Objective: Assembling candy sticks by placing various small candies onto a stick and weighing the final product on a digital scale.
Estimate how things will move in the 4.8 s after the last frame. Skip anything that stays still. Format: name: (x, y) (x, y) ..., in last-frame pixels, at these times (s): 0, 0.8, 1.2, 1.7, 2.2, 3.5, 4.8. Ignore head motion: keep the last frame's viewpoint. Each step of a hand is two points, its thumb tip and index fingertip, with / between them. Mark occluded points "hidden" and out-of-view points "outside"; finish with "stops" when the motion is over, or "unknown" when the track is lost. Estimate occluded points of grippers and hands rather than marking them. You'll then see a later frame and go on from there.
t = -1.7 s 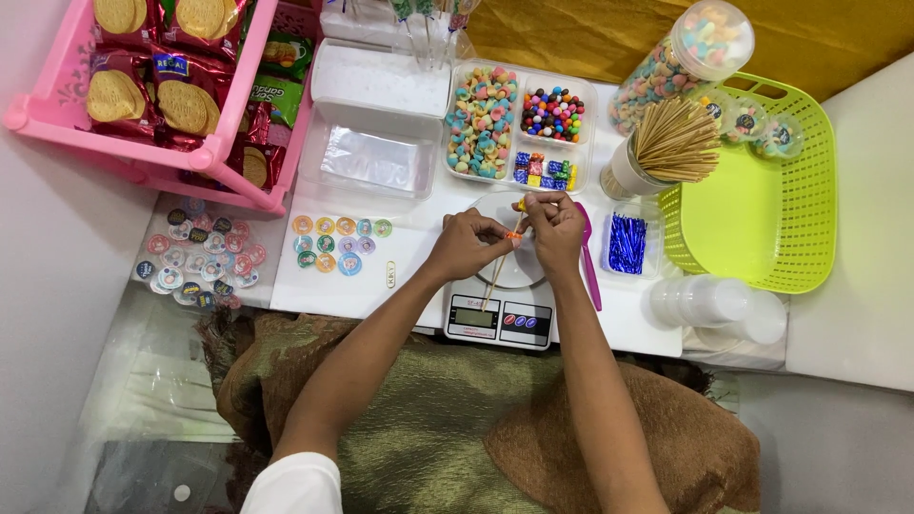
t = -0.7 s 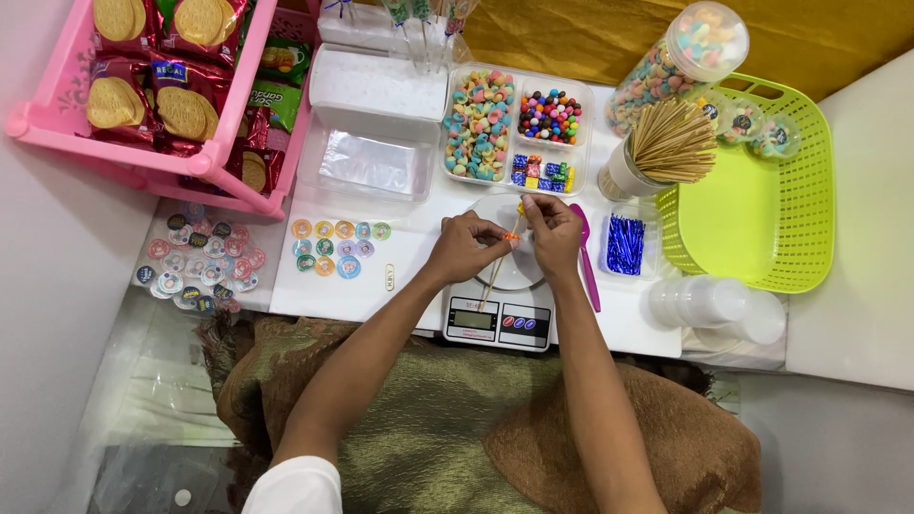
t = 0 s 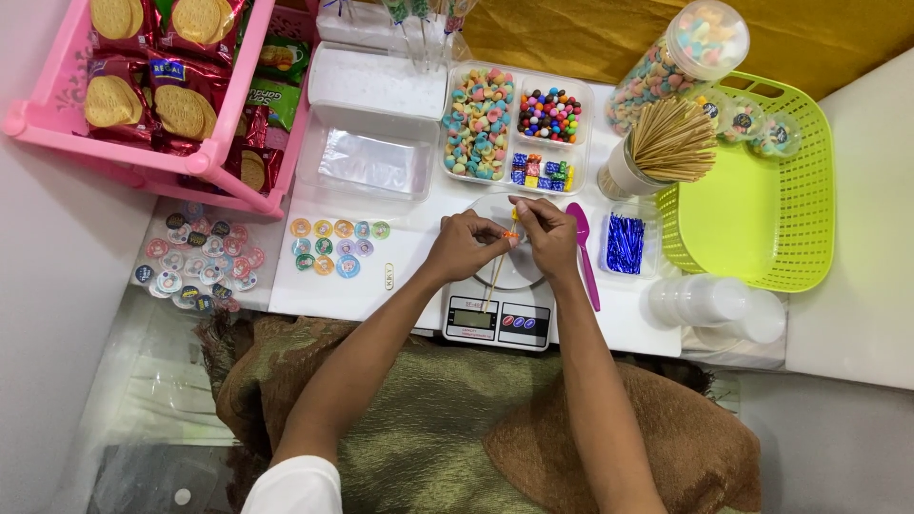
wooden skewer: (498, 261) (500, 260) (501, 258) (502, 258) (505, 253) (497, 231) (499, 234)
orange cube candy: (508, 236) (509, 232) (509, 230) (509, 228) (509, 223) (488, 205) (491, 207)
yellow cube candy: (516, 216) (514, 219) (510, 219) (509, 216) (509, 212) (483, 189) (486, 191)
left hand: (511, 243)/(507, 241) (512, 243)/(508, 240) (514, 239)/(508, 235) (514, 238)/(508, 234) (512, 231)/(507, 220) (485, 195)/(487, 197) (492, 199)/(492, 199)
right hand: (519, 201)/(510, 197) (513, 209)/(521, 202) (511, 209)/(515, 210) (512, 210)/(513, 210) (516, 221)/(515, 200) (491, 230)/(496, 236) (492, 230)/(497, 236)

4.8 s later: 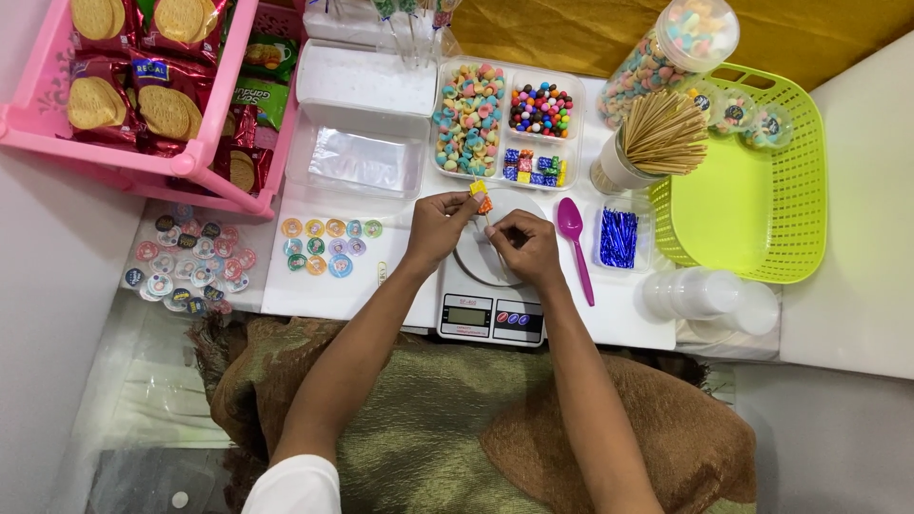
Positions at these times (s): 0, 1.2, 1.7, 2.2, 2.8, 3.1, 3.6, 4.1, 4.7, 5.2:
wooden skewer: (493, 231) (489, 233) (489, 232) (489, 232) (491, 235) (504, 236) (512, 238) (514, 247) (521, 246) (521, 244)
orange cube candy: (484, 204) (482, 208) (483, 207) (483, 208) (486, 210) (490, 213) (504, 226) (508, 242) stops
yellow cube candy: (478, 188) (476, 191) (478, 190) (478, 191) (481, 193) (481, 199) (494, 213) (498, 233) stops
blue cube candy: (511, 157) (511, 157) (515, 155) (542, 168) (521, 212) stops
left hand: (485, 196)/(485, 196) (482, 199)/(483, 200) (482, 197)/(483, 198) (483, 198)/(484, 200) (485, 202)/(485, 201) (486, 206)/(486, 204) (500, 223)/(498, 225) (490, 248)/(490, 201) (494, 249)/(493, 233) (490, 249)/(491, 234)
right hand: (485, 227)/(491, 233) (523, 172)/(522, 164) (517, 161)/(520, 153) (541, 171)/(542, 167) (498, 245)/(509, 237) (510, 245)/(513, 247) (495, 237)/(506, 218) (501, 248)/(504, 230) (510, 252)/(513, 235) (516, 252)/(521, 233)

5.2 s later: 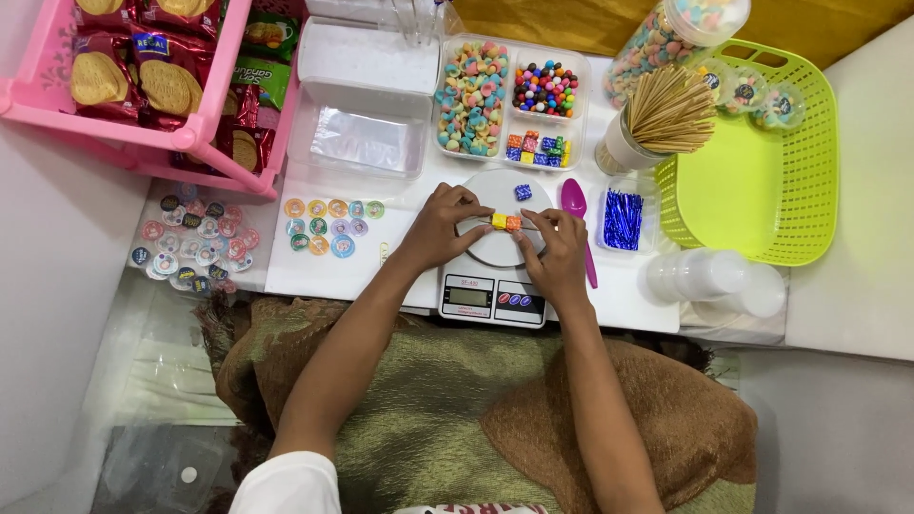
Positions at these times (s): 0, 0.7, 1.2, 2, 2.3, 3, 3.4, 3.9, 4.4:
wooden skewer: (523, 224) (522, 225) (524, 226) (503, 241) (501, 240) (499, 231) stops
yellow cube candy: (498, 220) (500, 220) (499, 220) (506, 205) stops
left hand: (491, 228)/(492, 213) (491, 227)/(493, 215) (494, 229)/(494, 213) (483, 211)/(484, 197) (508, 227)/(496, 196) (508, 231)/(512, 210) stops
right hand: (517, 232)/(523, 212) (518, 229)/(517, 214) (516, 230)/(519, 215) (508, 260)/(501, 256) (537, 203)/(539, 188) (526, 188)/(527, 175) (525, 183)/(524, 172) (518, 189)/(517, 177) (515, 194)/(515, 181)

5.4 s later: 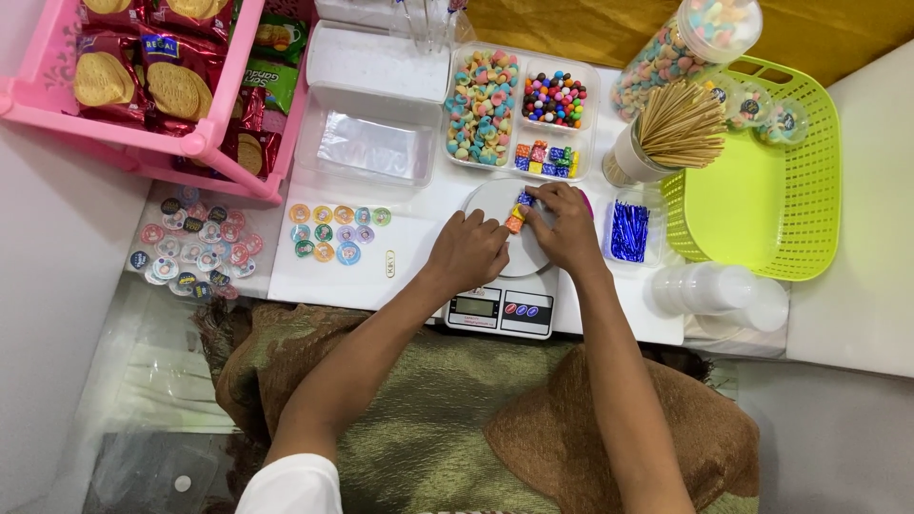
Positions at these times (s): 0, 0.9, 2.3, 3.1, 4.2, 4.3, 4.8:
left hand: (506, 243)/(502, 237) (501, 240)/(497, 240) (500, 245)/(493, 244) (501, 245)/(493, 245) (503, 246)/(494, 247) (505, 249)/(494, 250) (483, 209)/(488, 211)
right hand: (523, 205)/(526, 190) (518, 212)/(520, 195) (507, 236)/(523, 195) (507, 229)/(525, 186) (505, 232)/(521, 187) (507, 232)/(521, 186) (498, 236)/(529, 223)

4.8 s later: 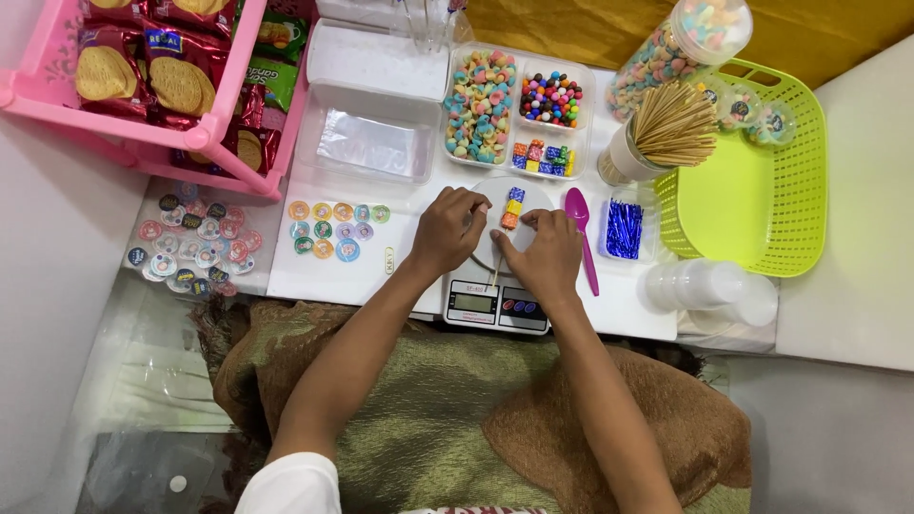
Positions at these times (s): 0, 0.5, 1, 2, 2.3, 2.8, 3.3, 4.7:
wooden skewer: (503, 246) (543, 223) stops
blue cube candy: (516, 194) (497, 217) stops
left hand: (482, 206)/(487, 208) (488, 226)/(493, 201) (494, 227)/(495, 211) (503, 226)/(504, 212) stops
right hand: (497, 233)/(527, 221) (543, 230)/(530, 213) (513, 234)/(516, 211) stops

